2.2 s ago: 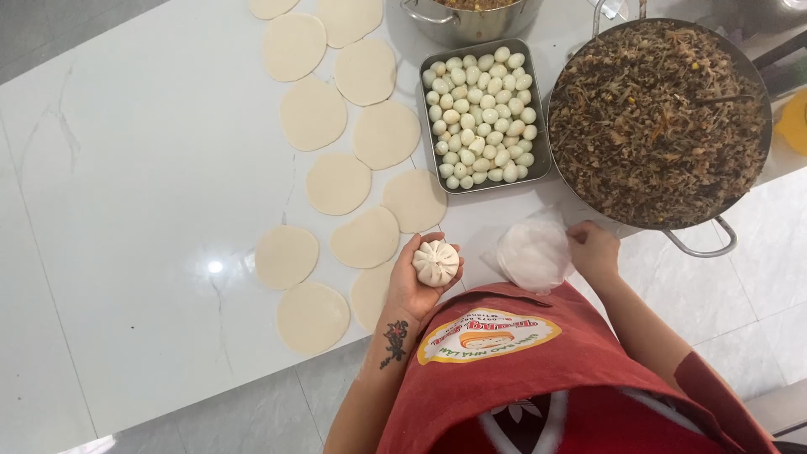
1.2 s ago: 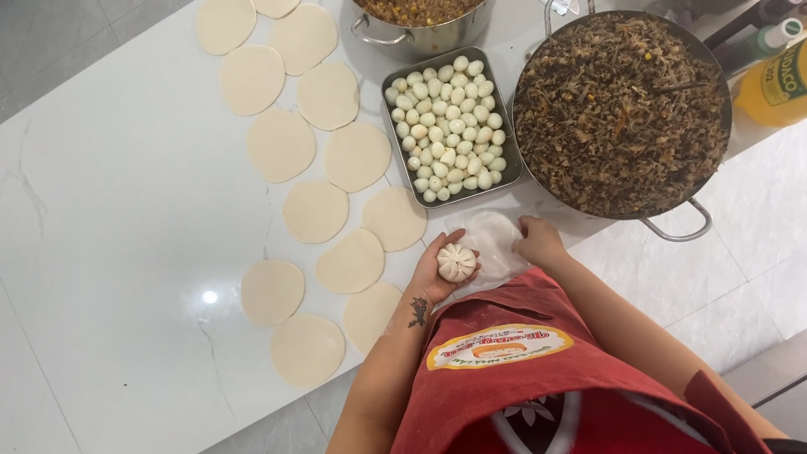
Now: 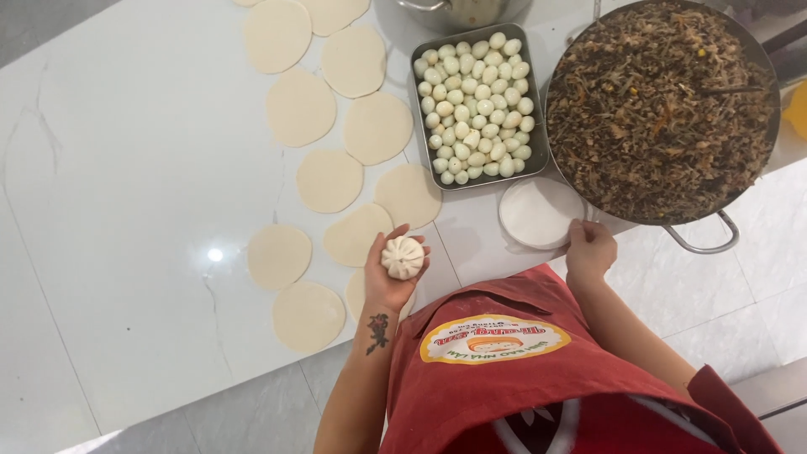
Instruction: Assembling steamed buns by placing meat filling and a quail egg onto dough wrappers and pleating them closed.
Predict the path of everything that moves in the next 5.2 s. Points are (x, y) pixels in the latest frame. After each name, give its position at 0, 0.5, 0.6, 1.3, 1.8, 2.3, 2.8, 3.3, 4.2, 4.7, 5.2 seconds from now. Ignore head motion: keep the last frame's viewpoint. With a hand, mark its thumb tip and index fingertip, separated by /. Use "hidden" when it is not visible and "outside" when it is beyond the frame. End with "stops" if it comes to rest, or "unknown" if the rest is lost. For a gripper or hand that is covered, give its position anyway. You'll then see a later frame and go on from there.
pleated white bun: (402, 257) (372, 267) (367, 263) (430, 255) (453, 240) (441, 251) stops
single round white paper liner: hidden (527, 253) (487, 256) (425, 272) (425, 272) (425, 272) (425, 272) hidden hidden hidden hidden
round dough wrapper: (409, 195) (409, 195) (409, 195) (409, 195) (409, 195) (409, 195) (403, 203) (470, 228) (573, 172) (594, 143) (622, 81)
metal spoon: (735, 90) (735, 90) hidden hidden hidden hidden hidden hidden (791, 56) (744, 100) outside
portion of brown meat filling: hidden hidden hidden hidden hidden hidden hidden hidden hidden (736, 81) outside
left hand: (382, 235)/(406, 228) (342, 254)/(364, 238) (337, 250)/(358, 234) (404, 234)/(430, 227) (371, 258)/(385, 247) (386, 260)/(399, 251) (366, 263)/(378, 252) (437, 190)/(451, 177) (585, 136)/(605, 110) (602, 107)/(619, 88) (622, 43)/(650, 25)
right hand: (579, 221)/(582, 224) (554, 243)/(566, 229) (511, 236)/(519, 223) (451, 279)/(441, 220) (450, 263)/(437, 222) (409, 218)/(389, 194) (394, 197)/(388, 189) (483, 188)/(483, 173) outside outside outside

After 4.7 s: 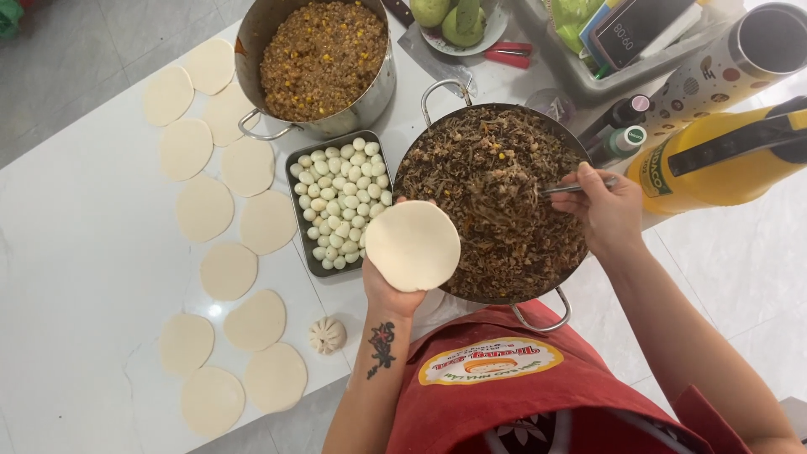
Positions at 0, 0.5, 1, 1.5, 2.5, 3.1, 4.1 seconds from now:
round dough wrapper: (412, 245) (417, 197) (458, 214) (472, 218) (425, 206) (475, 209) (437, 260)
metal spoon: (559, 190) (568, 158) (444, 223) (454, 223) (569, 171) (477, 206) (471, 216)
portion of brown meat filling: (507, 193) (508, 164) (444, 220) (465, 223) (421, 208) (469, 209) (431, 262)
left hand: (381, 228)/(403, 208) (378, 182)/(403, 164) (427, 177)/(446, 168) (447, 183)/(465, 170) (424, 167)/(453, 160) (440, 174)/(471, 164) (378, 240)/(408, 222)
right hand: (585, 164)/(572, 178) (604, 115)/(593, 134) (498, 236)/(489, 227) (522, 244)/(512, 240) (612, 142)/(604, 154) (537, 234)/(525, 219) (497, 202)/(504, 206)

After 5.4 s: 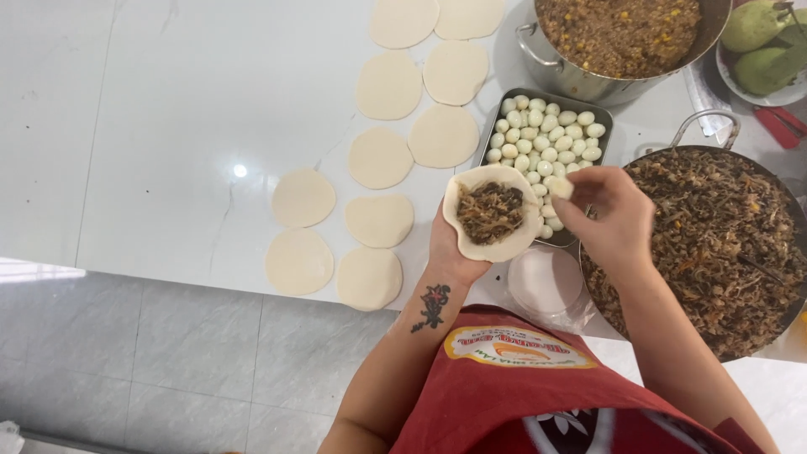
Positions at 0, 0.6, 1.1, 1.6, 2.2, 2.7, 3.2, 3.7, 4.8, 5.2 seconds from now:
round dough wrapper: (492, 212) (503, 221) (526, 237) (531, 243) (531, 242) (536, 254) (536, 238) (534, 260) (525, 249) (520, 223)
peeled quail egg: (561, 188) (506, 221) (520, 244) (527, 253) (525, 243) (530, 253) (529, 237) (528, 254) (516, 247) (519, 216)
portion of brown meat filling: (489, 212) (498, 218) (526, 237) (531, 238) (530, 237) (535, 250) (538, 238) (535, 259) (524, 252) (519, 223)
left hand: (458, 181)/(499, 172) (470, 181)/(520, 177) (490, 193)/(538, 191) (540, 245)/(528, 218) (542, 244)/(527, 209) (548, 257)/(538, 220) (542, 236)/(531, 198) (544, 258)/(540, 223) (548, 254)/(542, 219) (544, 221)/(525, 186)
right hand: (562, 205)/(575, 178) (519, 228)/(519, 209) (554, 209)/(554, 194) (557, 223)/(559, 212) (554, 222)/(558, 211) (551, 228)/(549, 216) (560, 219)/(561, 212) (554, 237)/(547, 217) (555, 241)/(556, 225) (559, 229)/(563, 218)

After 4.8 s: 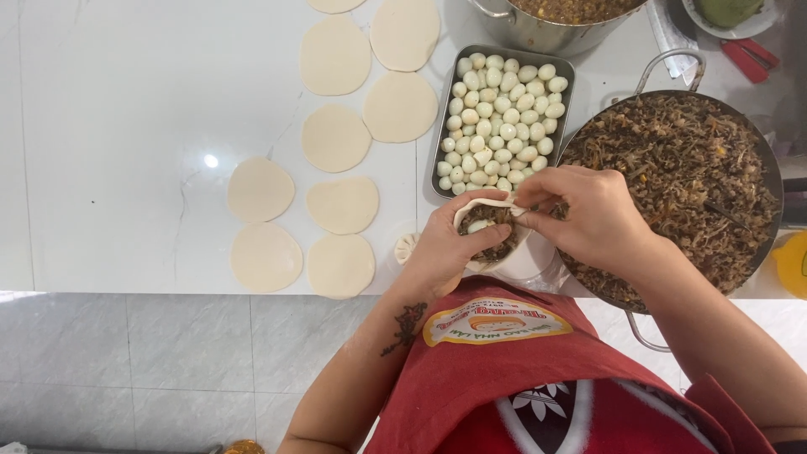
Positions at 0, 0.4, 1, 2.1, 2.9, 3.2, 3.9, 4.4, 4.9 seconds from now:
round dough wrapper: (489, 228) (481, 202) (488, 212) (513, 192) (508, 217) (506, 202) (505, 192) (508, 208) (762, 189)
peeled quail egg: (480, 227) (479, 194) (488, 206) (514, 187) hidden hidden hidden hidden hidden
portion of brown meat filling: (489, 231) (480, 202) (484, 211) (511, 195) (509, 216) (506, 202) (499, 190) (505, 208) (778, 188)
left hand: (514, 232)/(506, 194) (505, 199)/(484, 160) (513, 218)/(503, 176) (505, 183)/(507, 141) (509, 212)/(526, 184) (498, 189)/(510, 159) (504, 192)/(512, 157) (497, 221)/(530, 176) (786, 166)/outside
right hand: (519, 218)/(519, 200) (523, 205)/(526, 192) (518, 211)/(527, 195) (533, 191)/(541, 179) (531, 214)/(525, 214) (523, 203)/(530, 194) (527, 200)/(520, 199) (529, 206)/(523, 214) (792, 204)/outside

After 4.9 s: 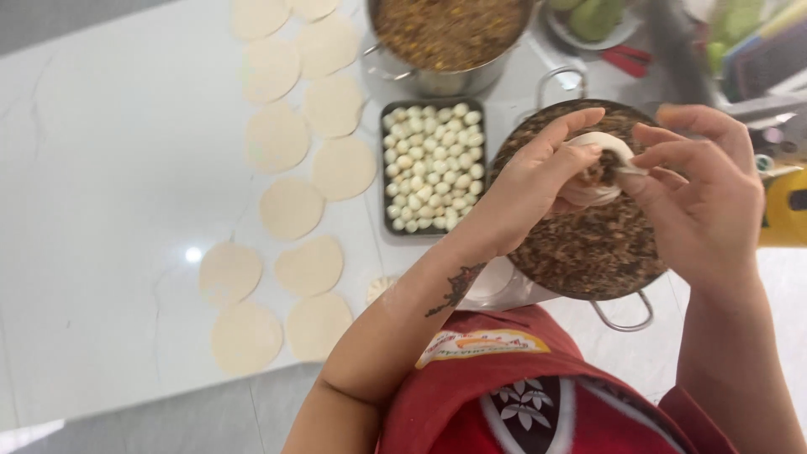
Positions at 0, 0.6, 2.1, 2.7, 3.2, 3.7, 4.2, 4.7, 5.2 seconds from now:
round dough wrapper: (596, 168) (698, 181) (661, 183) (690, 202) (679, 204) (699, 200) (690, 201) stops
portion of brown meat filling: (601, 165) (715, 172) (651, 167) (687, 196) (679, 194) (696, 188) (688, 190) (688, 197) (689, 203)
left hand: (591, 148)/(609, 115) (617, 182)/(646, 142) (658, 170)/(648, 151) (676, 202)/(708, 176) (673, 201)/(702, 176) (703, 162)/(720, 160) (691, 200)/(711, 164) (679, 212)/(720, 177) (679, 205)/(698, 149)
right hand: (625, 174)/(641, 162) (729, 187)/(738, 184) (698, 185)/(708, 181) (730, 206)/(720, 207) (696, 209)/(720, 193) (723, 198)/(728, 199) (713, 204)/(719, 204) (724, 218)/(720, 207) (708, 212)/(728, 201)

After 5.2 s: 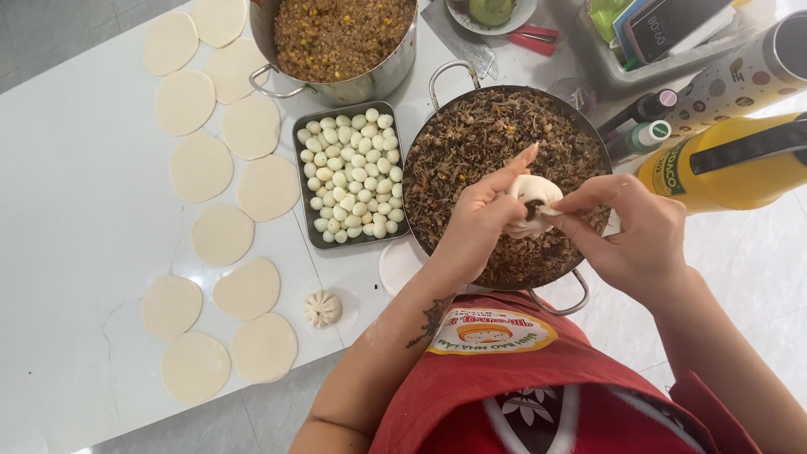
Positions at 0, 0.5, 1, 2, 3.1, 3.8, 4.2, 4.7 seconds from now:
round dough wrapper: (533, 206) (535, 200) (538, 208) (536, 207) (534, 233) (536, 246) (538, 247) (536, 258)
left hand: (519, 211)/(538, 149) (535, 200)/(543, 161) (528, 208)/(556, 180) (511, 179)/(522, 167) (517, 158)/(570, 206) (520, 172)/(576, 225) (522, 175)/(578, 219) (536, 184)/(581, 241)
right hand: (554, 214)/(566, 201) (551, 203)/(574, 195) (556, 214)/(554, 209) (554, 213)/(561, 203) (565, 248)/(570, 244) (565, 264)/(570, 257) (565, 263)/(571, 253) (569, 273)/(553, 250)

